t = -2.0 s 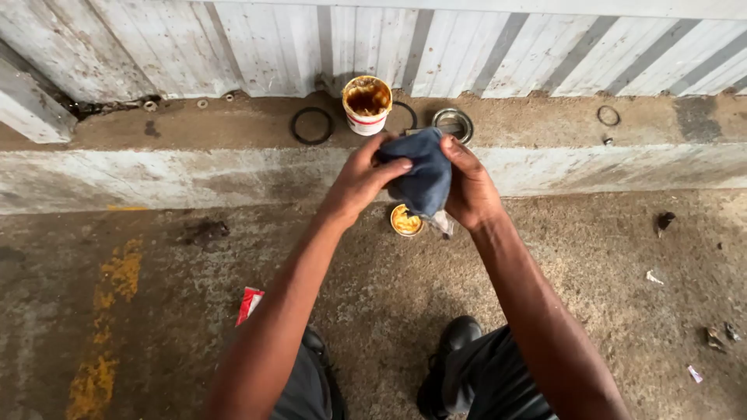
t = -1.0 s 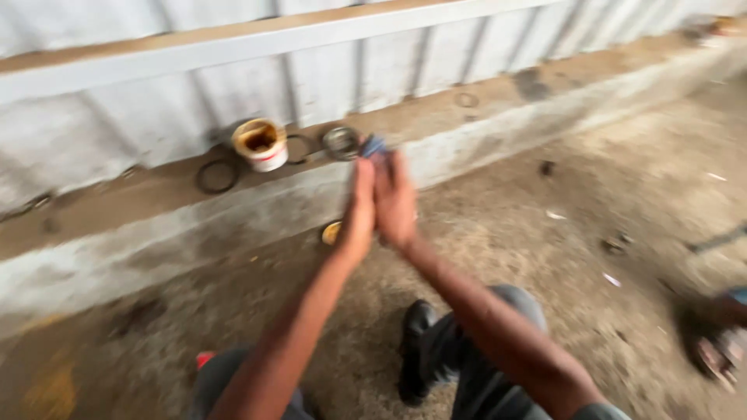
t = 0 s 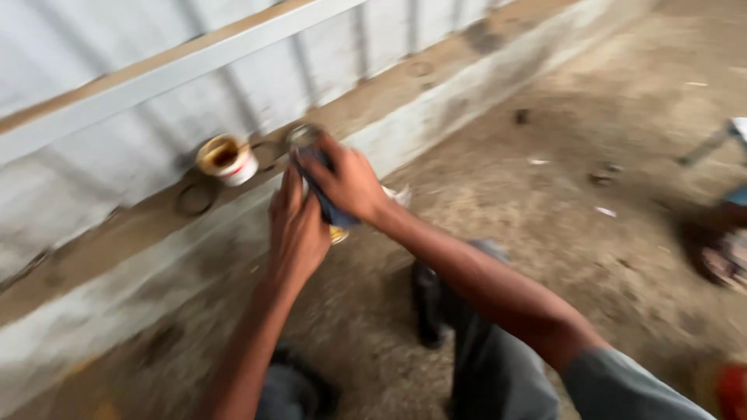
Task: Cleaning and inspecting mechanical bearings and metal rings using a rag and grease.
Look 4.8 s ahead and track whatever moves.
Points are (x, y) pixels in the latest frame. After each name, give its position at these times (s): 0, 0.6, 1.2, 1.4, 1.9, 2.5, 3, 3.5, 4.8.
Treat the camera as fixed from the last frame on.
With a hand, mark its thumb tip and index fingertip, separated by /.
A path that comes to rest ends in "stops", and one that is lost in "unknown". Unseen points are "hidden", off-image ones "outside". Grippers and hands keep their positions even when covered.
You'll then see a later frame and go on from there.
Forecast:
blue and grey rag: (327, 196) (308, 220) (318, 209) (332, 182) (301, 180) (302, 195) (280, 210) (332, 206) (287, 191)
left hand: (321, 212)/(316, 166) (313, 184)/(297, 153) (281, 178)/(250, 141) (328, 173)/(258, 132) (263, 159)/(275, 152) (281, 155)/(265, 137) (260, 165)/(249, 157) (312, 165)/(301, 154) (235, 160)/(238, 154)
right hand: (305, 161)/(310, 149) (298, 216)/(309, 205) (297, 172)/(302, 175) (313, 142)/(314, 143) (313, 139)/(303, 142) (299, 150)/(276, 149) (280, 179)/(266, 173) (313, 128)/(291, 138) (302, 155)/(290, 166)

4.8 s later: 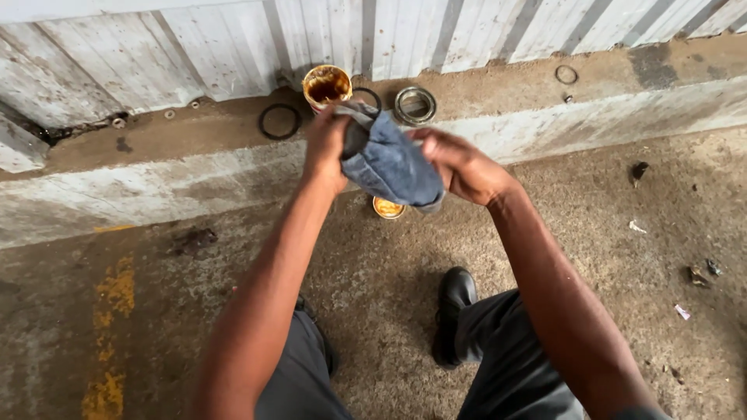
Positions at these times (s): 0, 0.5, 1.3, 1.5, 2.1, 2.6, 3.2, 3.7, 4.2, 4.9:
blue and grey rag: (391, 161) (344, 150) (470, 164) (464, 145) (463, 158) (469, 112) (390, 185) (402, 130) (393, 131) (363, 137)
steel ball bearing: (414, 105) (414, 105) (414, 105) (414, 105) (443, 79) (433, 64) (389, 126) (380, 89) (377, 126) (406, 133)
left hand: (352, 106)/(358, 101) (274, 90)/(279, 91) (413, 137)/(420, 125) (413, 133)/(419, 125) (441, 108)/(433, 103) (421, 56)/(416, 80) (364, 94)/(384, 134) (324, 96)/(360, 118) (369, 76)/(383, 98) (354, 89)/(350, 120)
right hand: (431, 133)/(406, 136) (396, 199)/(378, 176) (479, 131)/(476, 135) (475, 134)/(473, 140) (475, 134)/(472, 138) (476, 106)/(469, 105) (404, 114)/(402, 125) (433, 114)/(420, 102) (387, 126)/(392, 130) (432, 109)/(431, 131)

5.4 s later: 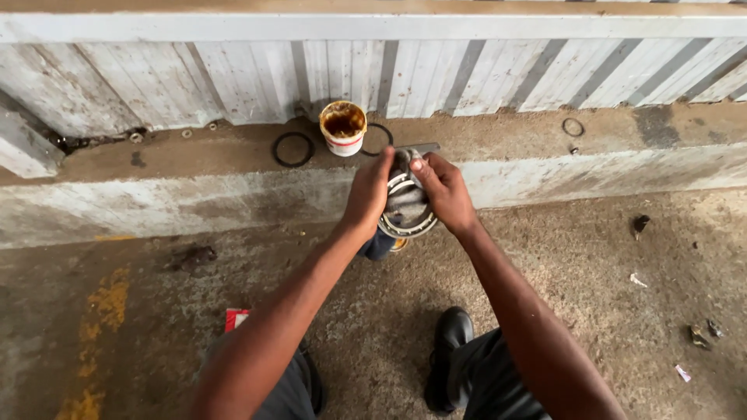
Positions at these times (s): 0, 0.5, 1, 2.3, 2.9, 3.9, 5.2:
blue and grey rag: (397, 210) (401, 191) (384, 199) (406, 181) (393, 206) (397, 197) (407, 189)
steel ball bearing: (407, 204) (403, 188) (385, 198) (405, 190) (394, 200) (397, 197) (404, 175)
left hand: (388, 151)/(404, 168) (350, 136)/(372, 150) (360, 136)/(371, 150) (375, 132)/(395, 158) (381, 142)/(393, 177) (370, 131)/(385, 158) (330, 138)/(364, 148)
right hand: (415, 165)/(414, 180) (449, 154)/(413, 153) (413, 158)/(400, 154) (447, 143)/(417, 154) (409, 146)/(400, 168) (427, 138)/(401, 164) (486, 137)/(421, 132)

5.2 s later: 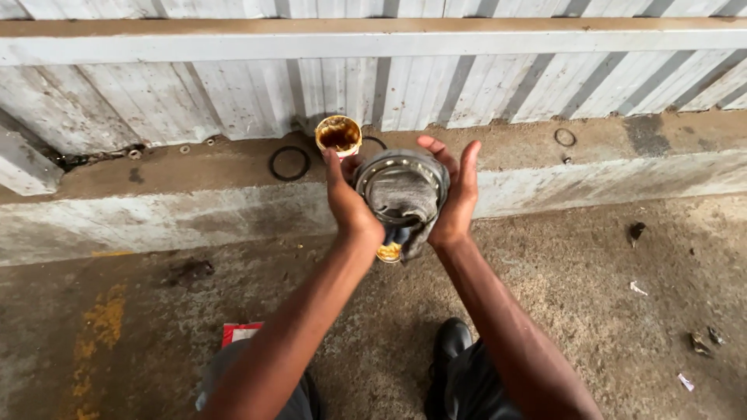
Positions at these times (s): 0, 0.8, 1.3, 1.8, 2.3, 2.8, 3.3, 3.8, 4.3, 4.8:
blue and grey rag: (404, 201) (402, 203) (404, 201) (401, 207) (408, 209) (405, 209) (409, 199) (431, 215) (445, 204) (468, 238)
steel ball bearing: (402, 187) (401, 191) (404, 181) (399, 206) (407, 189) (404, 202) (407, 182) (413, 183) (428, 191) (383, 185)
left hand: (328, 152)/(362, 161) (332, 135)/(371, 157) (339, 142)/(369, 147) (361, 144)/(383, 170) (332, 151)/(366, 167) (382, 140)/(390, 171) (327, 148)/(363, 164) (400, 165)/(399, 162) (419, 186)/(415, 163) (381, 183)/(379, 160)
right hand: (479, 149)/(417, 145) (465, 141)/(409, 148) (472, 137)/(434, 143) (435, 154)/(398, 161) (485, 156)/(434, 159) (432, 149)/(406, 168) (481, 143)/(426, 149) (457, 150)/(427, 156) (464, 156)/(443, 153) (453, 213)/(456, 194)

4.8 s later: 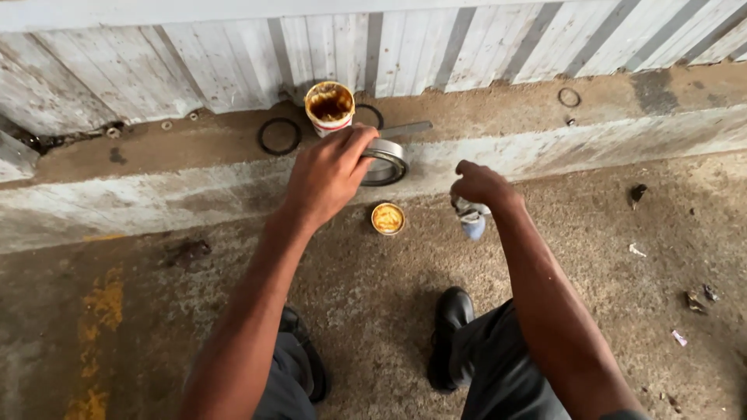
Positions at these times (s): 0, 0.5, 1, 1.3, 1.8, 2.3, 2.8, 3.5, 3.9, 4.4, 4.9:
blue and grey rag: (470, 215) (433, 87) (420, 118) stops
steel ball bearing: (378, 162) (381, 160) (390, 171) (395, 200) (379, 169) (363, 139) (365, 148) (358, 152) (370, 164) (363, 162) (353, 154)
left hand: (375, 160)/(373, 135) (375, 159)/(371, 135) (378, 152)/(372, 147) (328, 174)/(389, 149) (308, 155)/(377, 127) (311, 115)/(368, 90) (329, 125)/(372, 102) (315, 128)/(362, 110) (333, 126)/(384, 121) (325, 127)/(377, 121) (314, 124)/(365, 110)
right hand: (455, 189)/(458, 169) (453, 93)/(485, 69) (428, 159)/(409, 157) (430, 211)/(410, 203) (414, 197)/(394, 204) (381, 158)/(403, 113) (345, 167)/(371, 114) (363, 223)/(357, 188) (391, 178)/(379, 155) (384, 178)/(373, 144) (390, 181)/(379, 141)

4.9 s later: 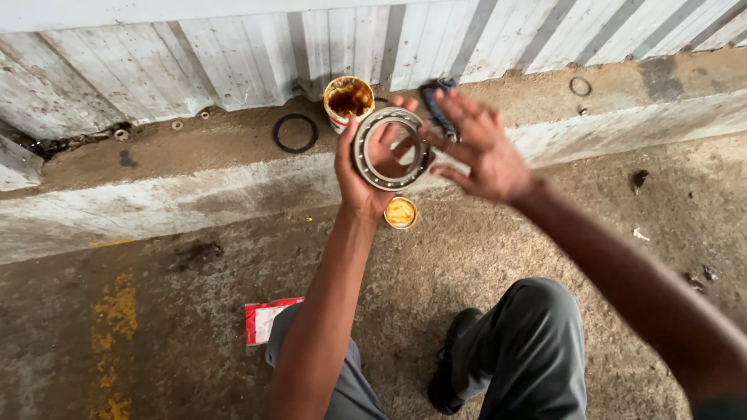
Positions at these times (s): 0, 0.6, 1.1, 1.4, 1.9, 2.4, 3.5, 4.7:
steel ball bearing: (392, 148) (400, 152) (415, 162) (441, 135) (394, 146) (408, 157) (391, 147) (408, 162)
left hand: (354, 119)/(402, 103) (359, 124)/(403, 105) (370, 133)/(414, 138) (376, 130)/(414, 114) (336, 136)/(387, 108) (359, 127)/(416, 117) (347, 130)/(382, 106) (373, 137)/(401, 121)
right hand: (426, 174)/(416, 134) (412, 187)/(439, 134) (433, 186)/(433, 160) (477, 138)/(467, 127) (446, 148)/(442, 133) (445, 126)/(404, 124) (440, 212)/(403, 178) (427, 185)/(393, 172)

